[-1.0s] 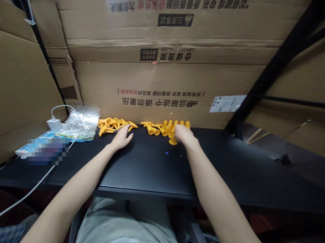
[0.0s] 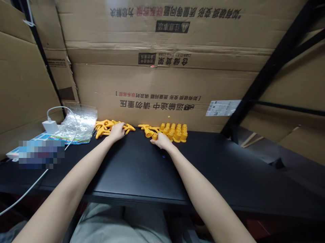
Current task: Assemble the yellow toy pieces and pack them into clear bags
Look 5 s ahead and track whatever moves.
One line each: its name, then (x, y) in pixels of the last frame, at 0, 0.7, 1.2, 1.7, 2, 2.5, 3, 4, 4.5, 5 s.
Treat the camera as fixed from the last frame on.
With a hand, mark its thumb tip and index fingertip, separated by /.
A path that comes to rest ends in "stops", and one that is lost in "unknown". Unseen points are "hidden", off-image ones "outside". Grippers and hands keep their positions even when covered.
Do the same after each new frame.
yellow flared plastic sleeve: (154, 137) (154, 137) (153, 137) (149, 136) (139, 139) (139, 138) (141, 134) stops
yellow T-handle corkscrew: hidden (118, 126) (121, 114) (115, 127) (117, 127) (118, 127) (127, 129) (126, 133) stops
left hand: (124, 130)/(127, 127) (129, 131)/(130, 128) (122, 118)/(118, 115) (114, 122)/(116, 123) (114, 122)/(119, 123) (115, 122)/(120, 123) (129, 129)/(128, 122) (127, 135)/(129, 133) (128, 135)/(129, 133) (131, 136)/(128, 133)
right hand: (151, 141)/(155, 138) (150, 140)/(154, 137) (148, 141)/(153, 137) (149, 140)/(150, 135) (140, 141)/(137, 137) (139, 141)/(136, 136) (142, 136)/(138, 131) (147, 125)/(145, 140) (145, 126)/(145, 137) (142, 134)/(142, 132)

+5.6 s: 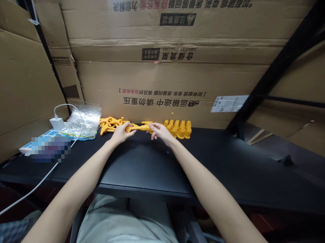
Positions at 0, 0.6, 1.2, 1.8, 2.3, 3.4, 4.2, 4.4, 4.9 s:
yellow flared plastic sleeve: (146, 128) (145, 128) (147, 129) (162, 124) (160, 127) (161, 129) stops
yellow T-handle corkscrew: (131, 128) (131, 129) (132, 129) (156, 117) (154, 123) stops
yellow T-handle corkscrew: hidden hidden hidden hidden hidden hidden hidden (125, 123) (123, 111)
left hand: (135, 131)/(132, 129) (136, 132)/(132, 129) (136, 132)/(133, 128) (135, 137)/(136, 131) (135, 137)/(136, 134) (135, 137)/(136, 136) (132, 128)/(134, 127) (132, 128)/(134, 128) (128, 116)/(123, 114)
right hand: (147, 124)/(146, 128) (147, 125)/(149, 132) (149, 122)/(148, 130) (158, 125)/(160, 121) (159, 129)/(161, 124) (169, 129)/(171, 126) (146, 139)/(150, 136) stops

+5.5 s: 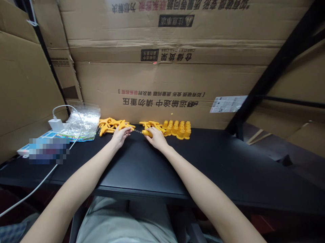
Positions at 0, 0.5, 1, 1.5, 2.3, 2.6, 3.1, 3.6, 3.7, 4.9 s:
yellow T-handle corkscrew: (123, 125) (130, 131) (131, 131) (132, 131) (131, 130) stops
left hand: (132, 127)/(128, 123) (134, 124)/(135, 126) (134, 135)/(134, 124) (134, 135)/(134, 131) (134, 134)/(133, 130) stops
right hand: (146, 135)/(144, 131) (143, 135)/(140, 130) (145, 134)/(141, 128) (146, 133)/(141, 128) (146, 134)/(146, 125) (148, 127)/(150, 130) (148, 127)/(146, 130) (152, 122)/(147, 135) (149, 126)/(146, 128) (148, 128)/(146, 129)

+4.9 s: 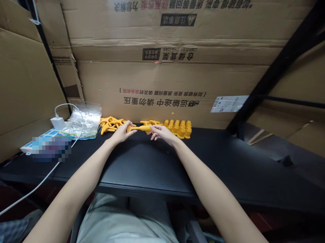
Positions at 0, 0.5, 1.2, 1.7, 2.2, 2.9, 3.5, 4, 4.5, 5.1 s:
yellow flared plastic sleeve: (146, 128) (146, 128) (145, 128) (146, 129) (146, 129) (146, 129) (150, 120) (143, 128) stops
yellow T-handle corkscrew: (131, 128) (131, 129) (131, 129) (131, 129) (131, 129) (131, 130) (137, 120) stops
left hand: (136, 131)/(132, 128) (137, 132)/(133, 128) (137, 132)/(133, 129) (137, 132)/(133, 129) (137, 132)/(133, 129) (137, 133)/(135, 128) (134, 129)/(130, 117) (133, 132)/(133, 123) (133, 132)/(133, 124) (133, 133)/(134, 131)
right hand: (149, 127)/(147, 128) (148, 123)/(150, 133) (148, 126)/(146, 129) (148, 124)/(145, 129) (149, 124)/(145, 129) (148, 124)/(145, 130) (151, 117)/(150, 120) (143, 132)/(140, 124) (140, 132)/(139, 126) (139, 131)/(141, 125)

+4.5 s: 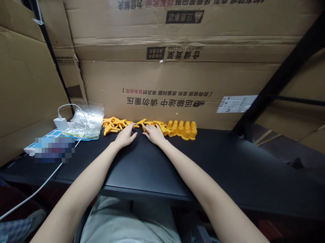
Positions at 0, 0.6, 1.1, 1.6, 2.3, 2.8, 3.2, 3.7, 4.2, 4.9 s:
yellow flared plastic sleeve: hidden hidden hidden (177, 122) (148, 136) (148, 134) (146, 134) (145, 133) (148, 130) (147, 129)
yellow T-handle corkscrew: hidden hidden hidden hidden (120, 125) (124, 120) (125, 126) (132, 127) stops
left hand: (136, 133)/(137, 125) (137, 134)/(138, 132) (137, 136)/(138, 136) (136, 136)/(137, 137) (126, 130)/(128, 128) (123, 125)/(121, 119) (131, 127)/(126, 123) (135, 124)/(135, 123) (136, 130)/(135, 118) (132, 131)/(135, 127)
right hand: (144, 133)/(142, 127) (143, 132)/(144, 126) (175, 127)/(172, 125) (175, 121)/(175, 120) (144, 140)/(148, 139) (145, 137)/(147, 134) (146, 137)/(143, 132) (144, 136)/(141, 130) (147, 133)/(144, 126) (149, 130)/(149, 129)

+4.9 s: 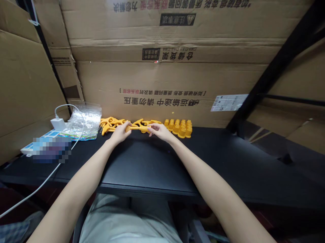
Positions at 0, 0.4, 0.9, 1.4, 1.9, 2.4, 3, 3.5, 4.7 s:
yellow flared plastic sleeve: (144, 128) (145, 128) (145, 127) (145, 127) (145, 127) (145, 127) (145, 127) (145, 127) (152, 121)
yellow T-handle corkscrew: (129, 128) (129, 128) (129, 128) (130, 127) (129, 127) (129, 128) (129, 128) (130, 128) (141, 114)
left hand: (130, 130)/(132, 127) (130, 131)/(132, 128) (131, 130)/(132, 128) (134, 130)/(131, 128) (134, 131)/(131, 128) (135, 131)/(131, 128) (135, 131)/(131, 128) (135, 131)/(131, 128) (135, 135)/(136, 135)
right hand: (146, 129)/(146, 128) (145, 128)/(146, 134) (146, 126)/(145, 124) (147, 125)/(145, 127) (147, 129)/(145, 126) (147, 129)/(145, 125) (147, 126)/(146, 128) (147, 123)/(147, 129) (147, 121)/(149, 116)

